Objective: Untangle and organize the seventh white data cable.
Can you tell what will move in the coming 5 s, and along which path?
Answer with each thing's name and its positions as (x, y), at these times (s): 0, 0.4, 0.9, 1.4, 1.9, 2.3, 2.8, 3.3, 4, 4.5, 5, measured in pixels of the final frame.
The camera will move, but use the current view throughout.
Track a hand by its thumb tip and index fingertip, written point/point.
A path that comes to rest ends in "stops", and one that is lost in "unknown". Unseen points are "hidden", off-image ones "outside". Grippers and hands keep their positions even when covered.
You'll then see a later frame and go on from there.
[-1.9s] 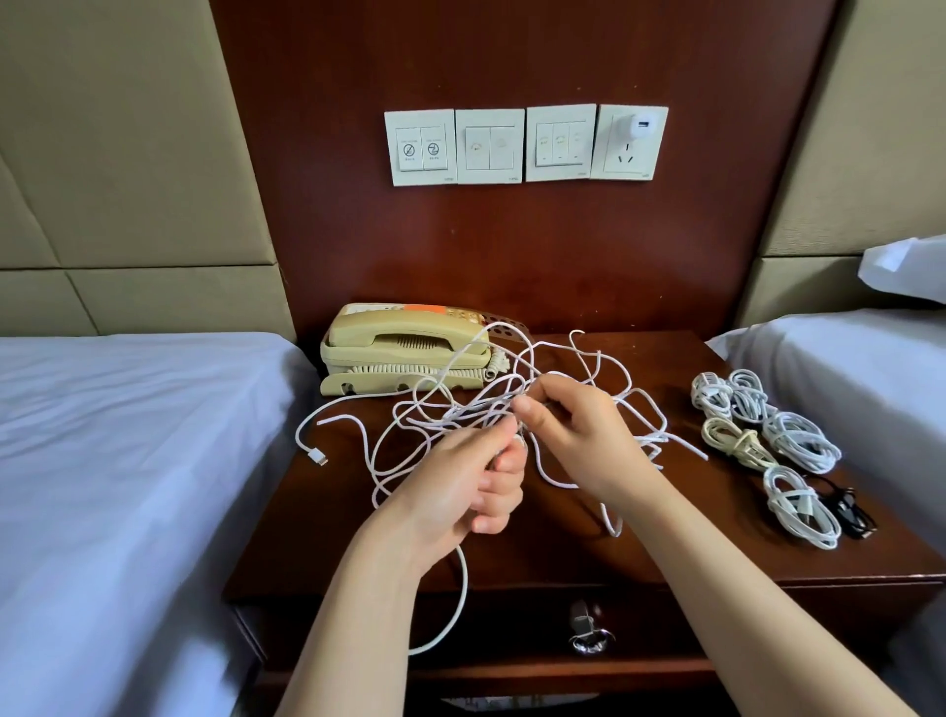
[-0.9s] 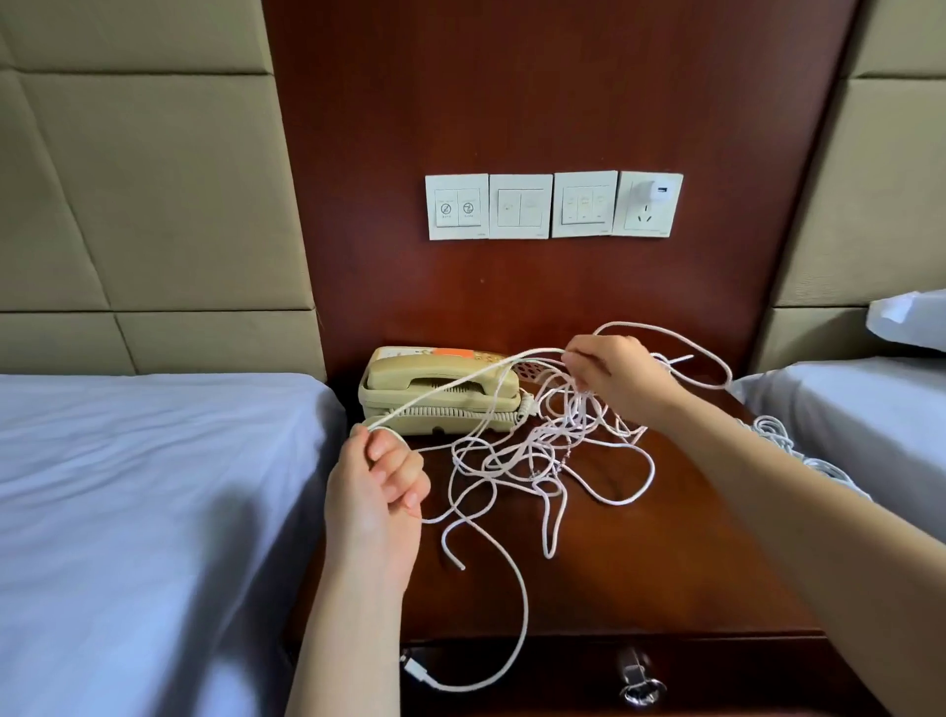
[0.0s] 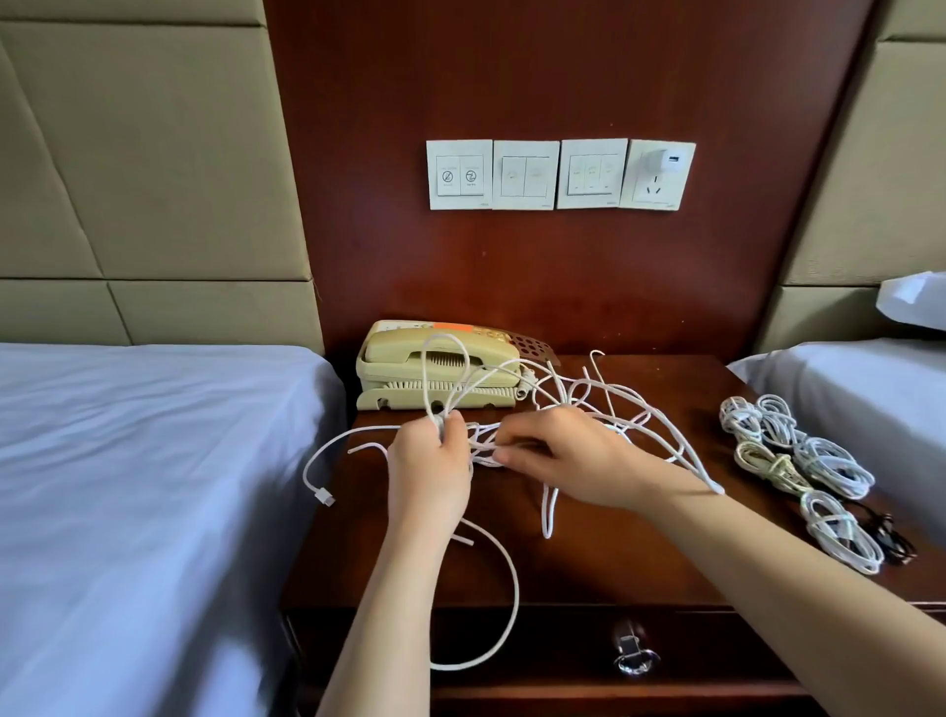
white data cable: (470, 392) (473, 412) (490, 422) (512, 439) (537, 446) (524, 455) (520, 445) (583, 505) (580, 490) (513, 521) (575, 483)
tangle of white cables: (554, 411) (540, 431) (555, 427) (563, 432) (563, 432) (598, 429) (587, 412) (612, 419) stops
left hand: (447, 401)/(455, 452) (393, 400)/(412, 435) (405, 418)/(419, 445) (451, 405)/(452, 440) (460, 393)/(472, 434) (481, 411)/(487, 445) (464, 413)/(469, 447) (558, 475)/(557, 521) (576, 441)/(584, 499) (488, 409)/(519, 448) (566, 424)/(600, 504)
right hand: (491, 449)/(510, 463) (578, 399)/(592, 424) (628, 378)/(613, 413) (649, 404)/(645, 441) (629, 433)/(626, 420) (545, 467)/(543, 426) (553, 475)/(536, 419) (604, 428)/(571, 436) (562, 456)/(573, 498) (531, 537)/(514, 573) (575, 435)/(592, 477)

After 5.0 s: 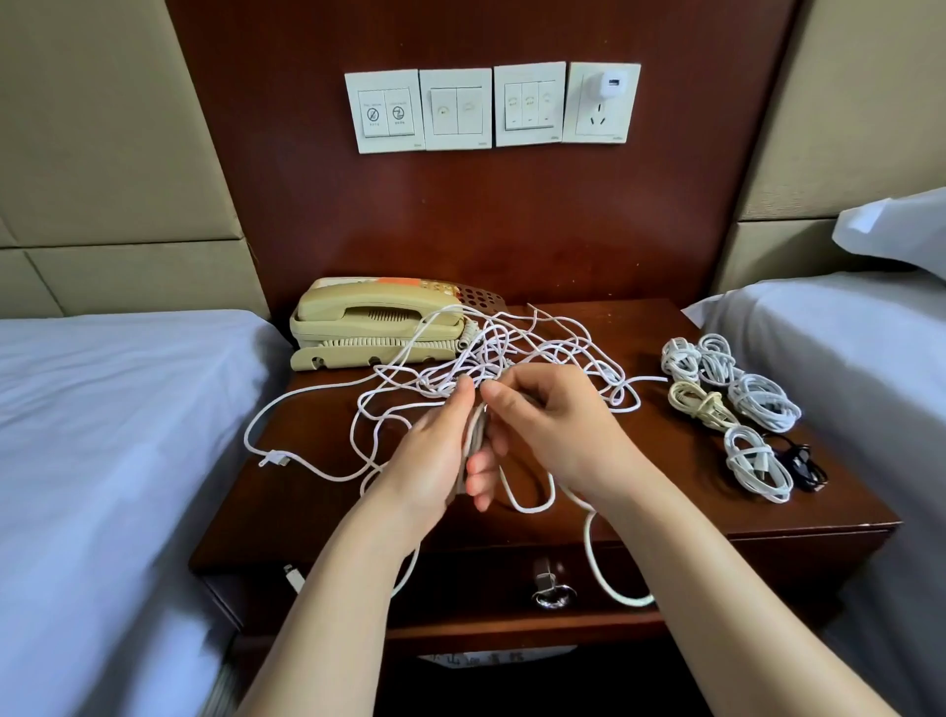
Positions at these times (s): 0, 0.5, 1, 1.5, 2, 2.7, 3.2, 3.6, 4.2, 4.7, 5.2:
white data cable: (479, 429) (482, 428) (438, 453) (444, 439) (486, 450) (510, 421) (480, 431) (478, 464) (486, 456) (496, 417) (454, 428)
left hand: (473, 370)/(503, 449) (487, 387)/(487, 445) (422, 364)/(445, 409) (426, 380)/(465, 412) (481, 405)/(519, 451) (517, 411)/(497, 462) (495, 404)/(468, 466) (486, 381)/(484, 469) (453, 378)/(463, 437) (450, 369)/(486, 407) (413, 369)/(451, 412)
right hand: (481, 381)/(494, 422) (486, 403)/(496, 446) (458, 470)/(483, 501) (448, 469)/(462, 495) (476, 429)/(511, 429) (539, 390)/(582, 410) (482, 405)/(492, 456) (479, 408)/(484, 448) (465, 403)/(482, 433) (510, 366)/(525, 420) (469, 387)/(500, 445)

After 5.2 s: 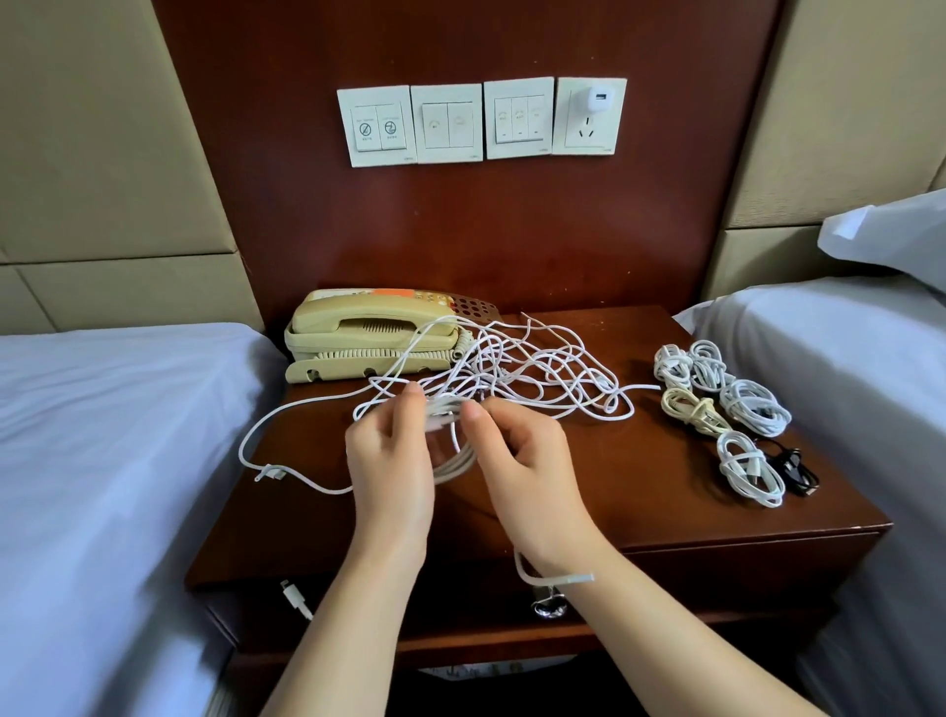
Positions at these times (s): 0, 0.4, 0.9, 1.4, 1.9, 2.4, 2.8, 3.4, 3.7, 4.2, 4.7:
white data cable: (449, 439) (466, 454) (415, 437) (478, 463) (481, 459) (410, 437) (466, 466) (466, 465) (437, 463) (459, 437) (454, 427)
left hand: (408, 381)/(447, 424) (435, 383)/(443, 444) (371, 386)/(376, 440) (455, 395)/(442, 452) (458, 385)/(466, 441) (361, 372)/(369, 432) (448, 398)/(431, 448) (477, 412)/(473, 464) (443, 453)/(446, 464) (403, 382)/(464, 437) (427, 393)/(465, 437)
right hand: (463, 398)/(495, 456) (491, 396)/(513, 441) (415, 488)/(440, 504) (467, 443)/(514, 463) (483, 421)/(520, 462) (418, 486)/(454, 503) (459, 460)/(480, 476) (479, 437)/(512, 472) (455, 466)/(486, 483) (453, 444)/(488, 482) (481, 436)/(469, 433)

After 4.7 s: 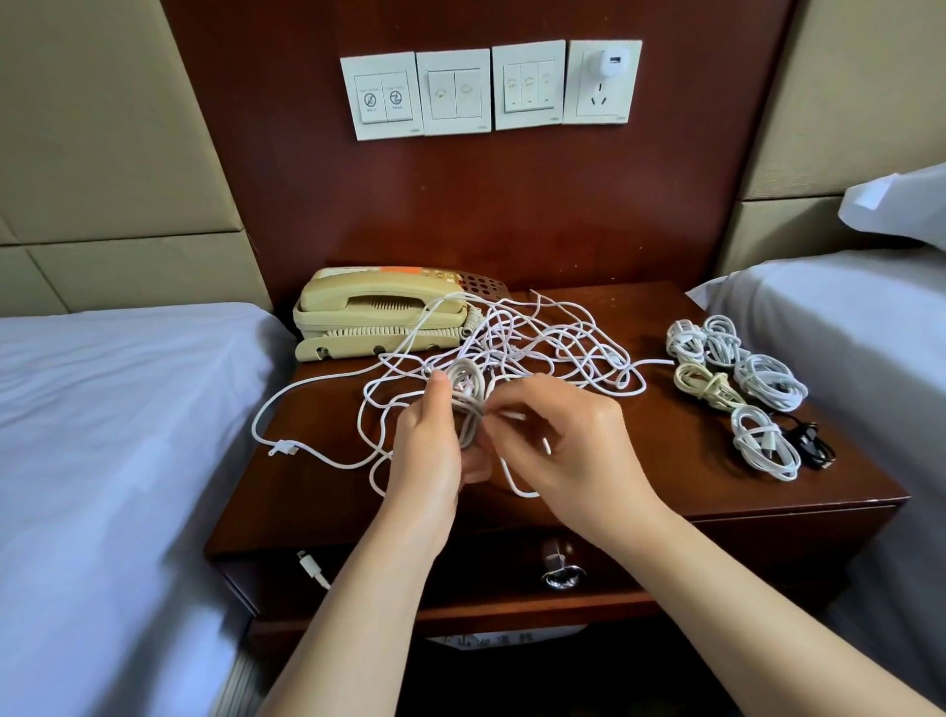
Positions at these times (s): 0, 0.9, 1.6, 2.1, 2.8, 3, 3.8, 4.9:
white data cable: (466, 401) (478, 410) (467, 394) (470, 396) (480, 393) (483, 392) (488, 414) (580, 361)
left hand: (439, 368)/(477, 411) (444, 384)/(501, 414) (433, 367)/(479, 383) (440, 368)/(500, 392) (452, 371)/(516, 402) (451, 379)/(502, 413) (460, 389)/(501, 417) (553, 346)/(589, 354)
right hand: (494, 409)/(482, 406) (491, 435)/(502, 447) (487, 399)/(492, 411) (483, 410)/(476, 394) (486, 399)/(490, 392) (484, 404)/(493, 397) (486, 410)/(504, 414) (587, 352)/(569, 373)

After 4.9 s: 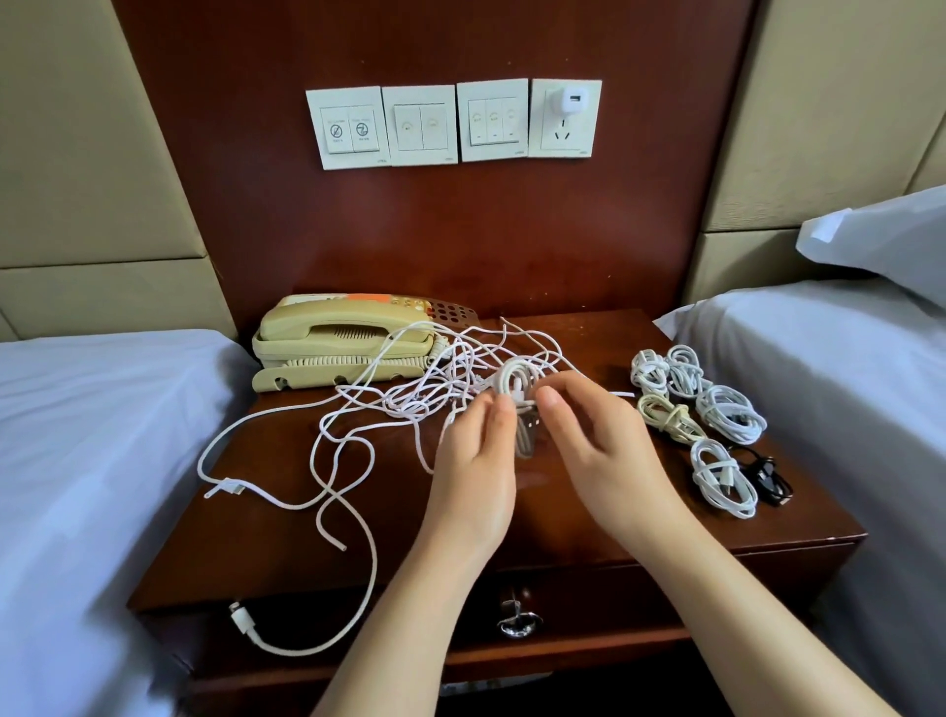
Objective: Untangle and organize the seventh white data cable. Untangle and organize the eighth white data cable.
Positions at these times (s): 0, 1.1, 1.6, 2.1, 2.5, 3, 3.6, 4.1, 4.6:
white data cable: (519, 402) (629, 357) (636, 350) (607, 356) (595, 367) (593, 365) (604, 376) stops
white data cable: (352, 510) (352, 510) (352, 510) (352, 510) (352, 510) (352, 510) (352, 510) (363, 513) (460, 427)
left hand: (504, 382)/(541, 389) (603, 372)/(608, 336) (603, 367)/(614, 331) (569, 407)/(578, 398) (545, 408)/(555, 395) (542, 403)/(554, 385) (368, 447)/(355, 383) (260, 478)/(238, 450) (306, 460)/(300, 437)
right hand: (536, 388)/(521, 410) (630, 353)/(635, 327) (616, 355)/(619, 350) (590, 361)/(607, 337) (589, 374)/(595, 356) (595, 360)/(598, 355) (445, 464)/(440, 465) (338, 499)/(338, 476) (471, 382)/(467, 402)

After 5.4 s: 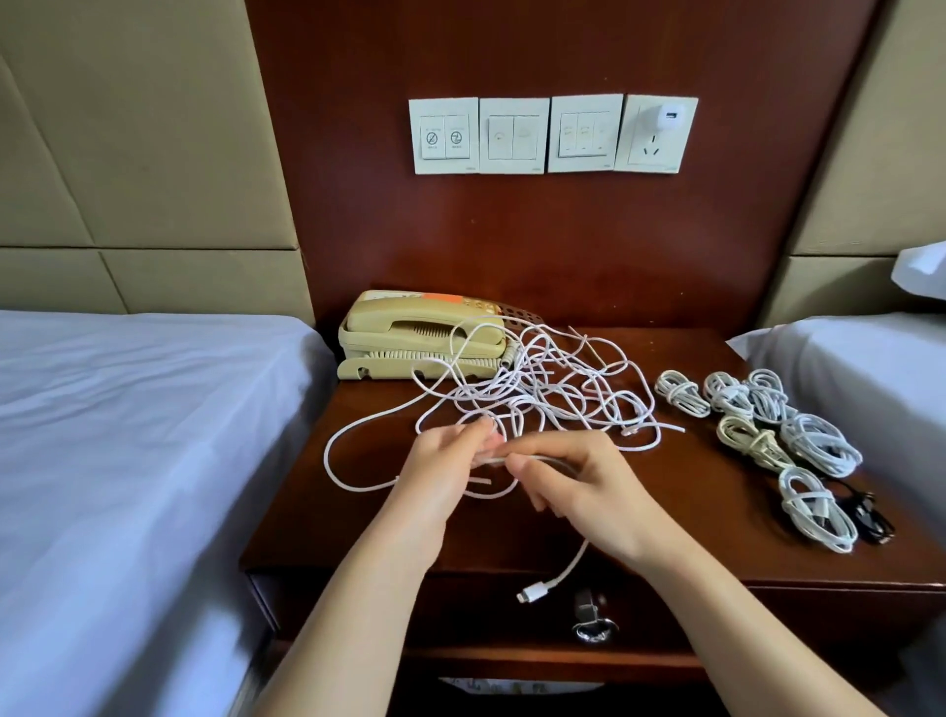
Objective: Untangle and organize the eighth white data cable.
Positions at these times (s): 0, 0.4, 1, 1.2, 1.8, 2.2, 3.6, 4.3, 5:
white data cable: (500, 460) (396, 391) (355, 326) (370, 325) (450, 304) (454, 270) (419, 285) (402, 358) (440, 319)
left hand: (488, 419)/(504, 432) (365, 404)/(378, 389) (295, 352)/(310, 327) (298, 357)/(316, 329) (358, 357)/(372, 331) (338, 340)/(343, 315) (284, 364)/(315, 343) (394, 333)/(435, 380) (394, 340)/(406, 361)
right hand: (510, 455)/(480, 462) (457, 474)/(440, 484) (383, 354)/(380, 316) (407, 333)/(414, 343) (538, 282)/(526, 281) (538, 251)/(530, 252) (533, 230)/(547, 254) (442, 349)/(448, 354) (570, 299)/(567, 310)

